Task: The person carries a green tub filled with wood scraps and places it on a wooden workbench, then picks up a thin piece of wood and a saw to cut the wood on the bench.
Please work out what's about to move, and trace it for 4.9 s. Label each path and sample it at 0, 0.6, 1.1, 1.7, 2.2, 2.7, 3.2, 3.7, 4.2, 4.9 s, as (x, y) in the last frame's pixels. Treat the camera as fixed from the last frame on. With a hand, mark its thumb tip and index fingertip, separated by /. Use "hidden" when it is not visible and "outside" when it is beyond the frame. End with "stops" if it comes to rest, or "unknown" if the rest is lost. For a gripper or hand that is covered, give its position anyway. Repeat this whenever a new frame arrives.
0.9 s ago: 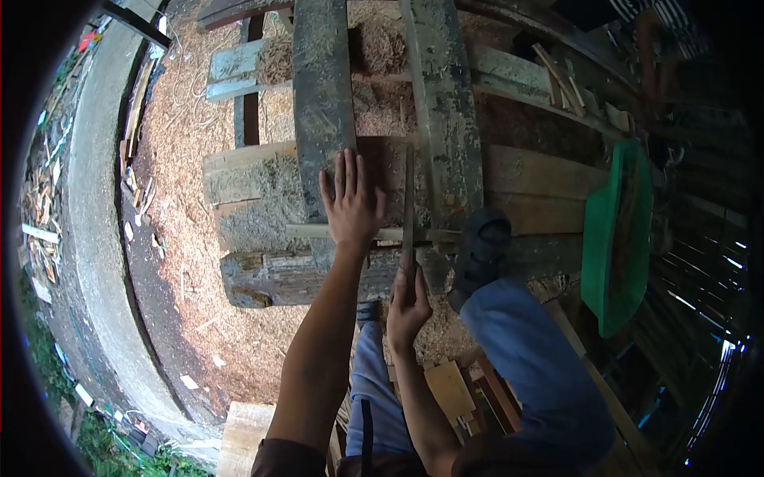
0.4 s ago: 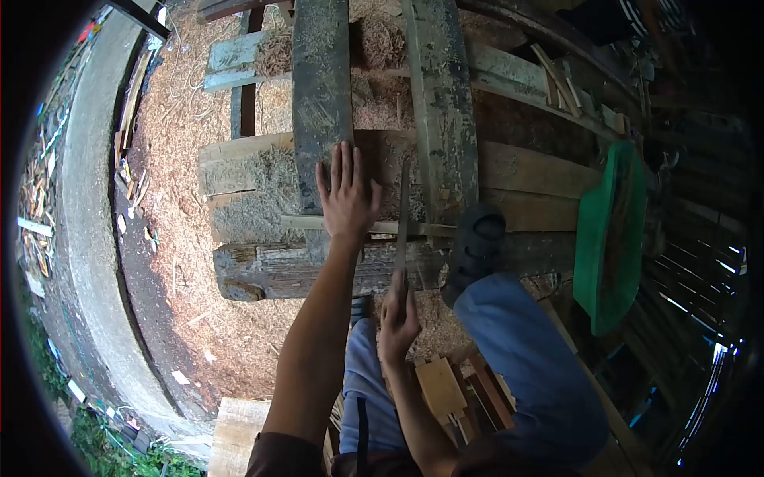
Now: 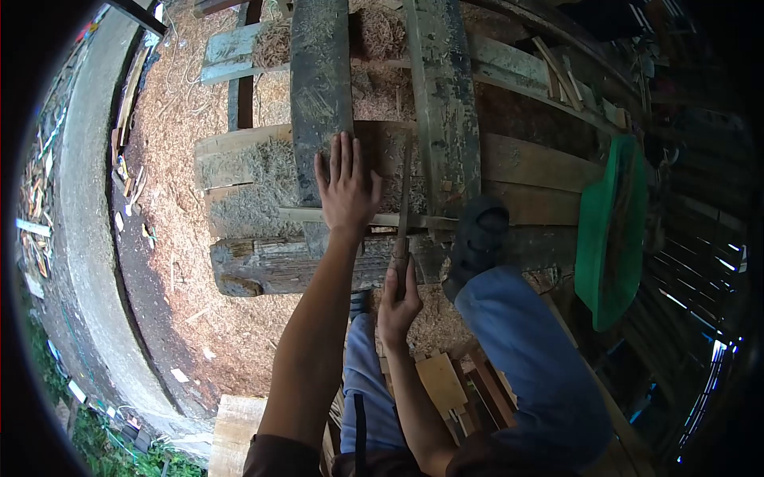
narrow hand saw: (403, 222) (399, 279) (401, 279) (410, 275) (407, 283) (408, 281) (406, 268) stops
left hand: (371, 173)/(353, 139) (372, 172)/(354, 138) (371, 170)/(353, 138) (375, 224)/(376, 213) (380, 236)/(378, 225) (373, 173)/(354, 142) stops
right hand: (394, 272)/(407, 256) (394, 319)/(403, 300) (398, 321)/(403, 301) (415, 327)/(418, 311) (411, 334)/(415, 318) (411, 328)/(413, 313) (411, 321)/(416, 306) (410, 325)/(414, 308) (406, 321)/(411, 303) (405, 318)/(408, 301)

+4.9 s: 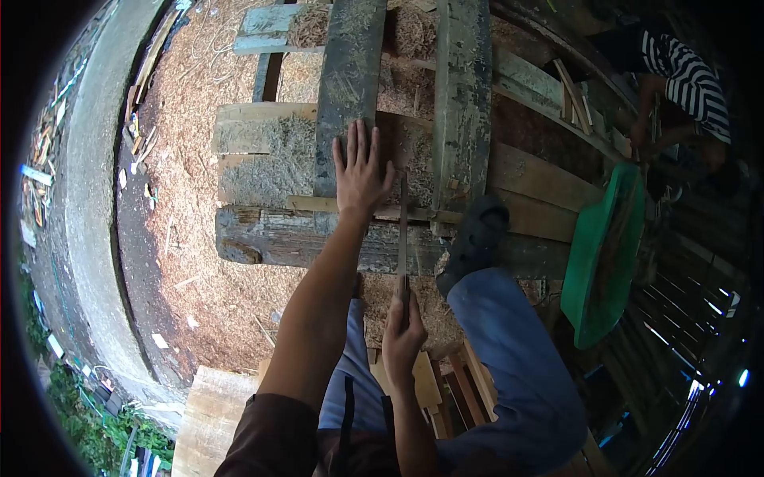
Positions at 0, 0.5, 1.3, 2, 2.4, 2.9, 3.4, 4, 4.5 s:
narrow hand saw: (402, 253) (403, 246) (404, 224) (405, 271) (406, 263) (402, 275) (403, 222) (406, 221) (404, 209)
right hand: (399, 300)/(403, 285) (402, 291)/(404, 271) (400, 270)/(404, 258) (405, 318)/(409, 300) (403, 311)/(406, 295) (401, 324)/(407, 308) (397, 271)/(403, 258) (409, 269)/(411, 256) (400, 256)/(412, 242)

